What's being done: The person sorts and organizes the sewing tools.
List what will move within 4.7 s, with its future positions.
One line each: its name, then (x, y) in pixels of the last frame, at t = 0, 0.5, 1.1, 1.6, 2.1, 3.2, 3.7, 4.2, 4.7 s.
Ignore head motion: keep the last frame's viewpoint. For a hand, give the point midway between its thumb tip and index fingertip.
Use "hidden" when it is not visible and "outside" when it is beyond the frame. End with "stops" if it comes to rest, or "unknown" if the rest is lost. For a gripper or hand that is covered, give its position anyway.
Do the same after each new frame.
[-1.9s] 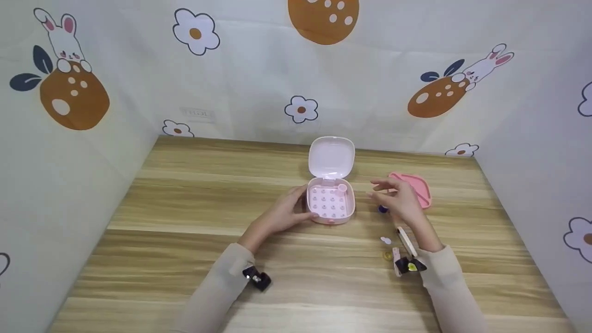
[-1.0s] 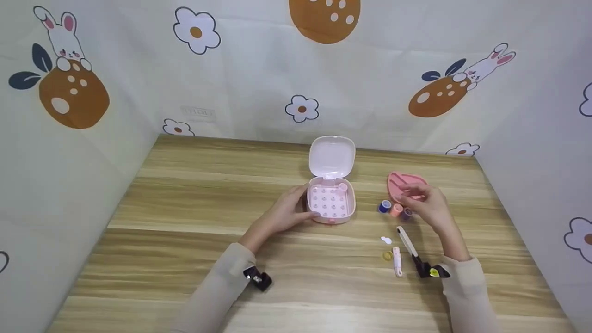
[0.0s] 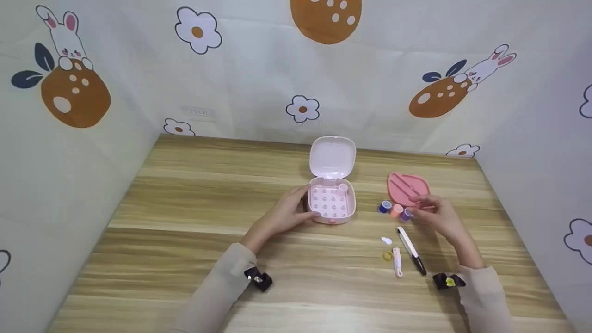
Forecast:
purple thread spool: (407, 214) (407, 214) (407, 214) (407, 215) (410, 210) (414, 204) (412, 201) (406, 197) (396, 193)
right hand: (408, 208) (408, 214) (407, 216) (409, 218) (411, 212) (415, 205) (413, 202) (408, 199) (397, 194)

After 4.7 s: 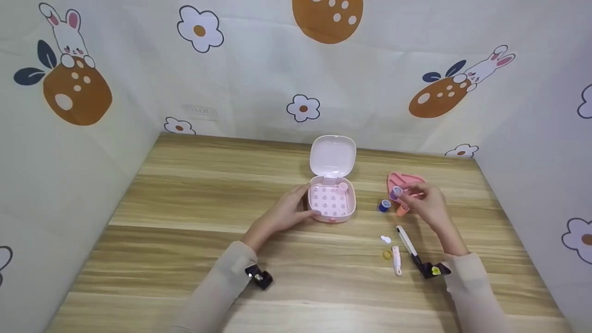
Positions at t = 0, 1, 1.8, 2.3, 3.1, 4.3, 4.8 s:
purple thread spool: (396, 192) (375, 187) (358, 184) (350, 182) (340, 182) (334, 183) (334, 186)
right hand: (396, 194) (375, 189) (359, 187) (351, 184) (339, 182) (334, 185) (333, 187)

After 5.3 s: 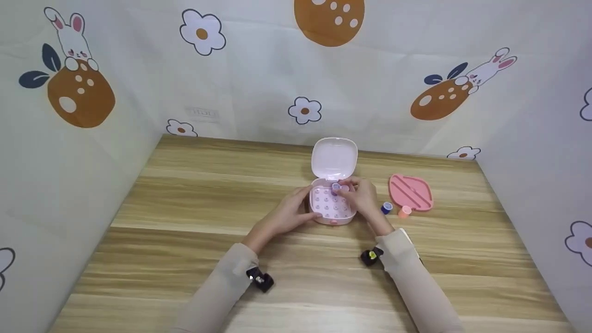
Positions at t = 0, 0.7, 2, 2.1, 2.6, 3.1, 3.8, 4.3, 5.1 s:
right hand: (335, 190) (339, 187) (364, 195) (366, 195) (373, 196) (384, 197) (400, 200) (404, 204) (403, 211)

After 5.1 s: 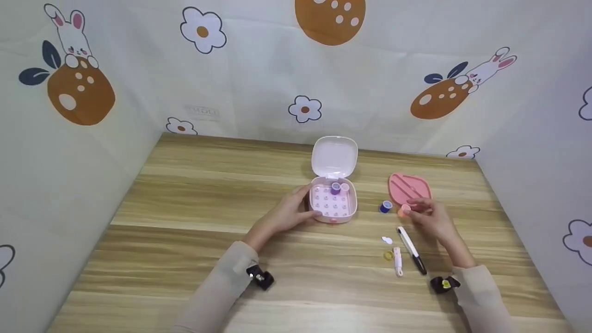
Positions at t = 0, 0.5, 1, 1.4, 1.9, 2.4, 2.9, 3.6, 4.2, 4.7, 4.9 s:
orange thread spool: (404, 210) (404, 210) (405, 211) (406, 209) (407, 204) (408, 199) (400, 193) (384, 188) (370, 186) (358, 184) (354, 183)
right hand: (403, 210) (403, 212) (403, 212) (404, 211) (407, 207) (407, 200) (400, 194) (383, 189) (369, 187) (358, 185) (353, 185)

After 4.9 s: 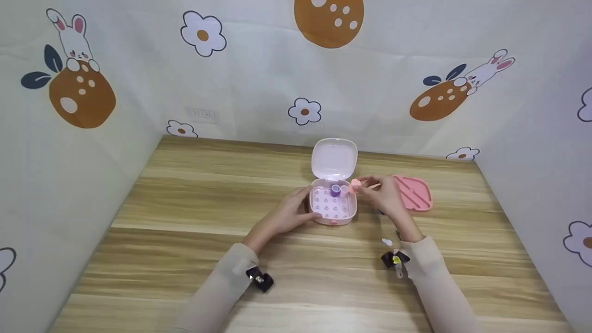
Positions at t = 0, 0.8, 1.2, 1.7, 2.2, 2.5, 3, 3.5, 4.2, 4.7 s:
orange thread spool: (354, 185) (338, 184) (331, 184) (327, 184) (325, 187) stops
right hand: (353, 187) (337, 185) (330, 185) (325, 187) (323, 189) (324, 190) (324, 191) (325, 192) (342, 193) (357, 196)

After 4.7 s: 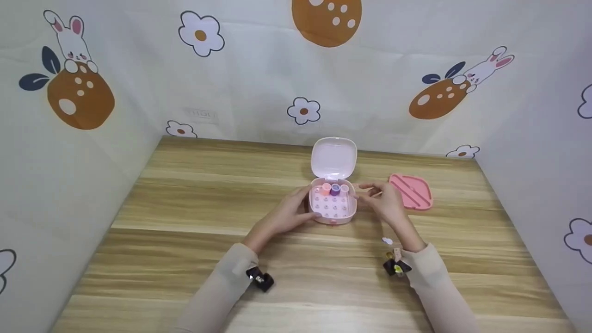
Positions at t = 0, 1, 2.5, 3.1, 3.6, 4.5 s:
dark blue thread spool: (385, 207) (385, 207) (386, 207) (386, 206) (384, 204) (371, 195)
right hand: (357, 195) (376, 200) (385, 211) (387, 211) (384, 207) (372, 199)

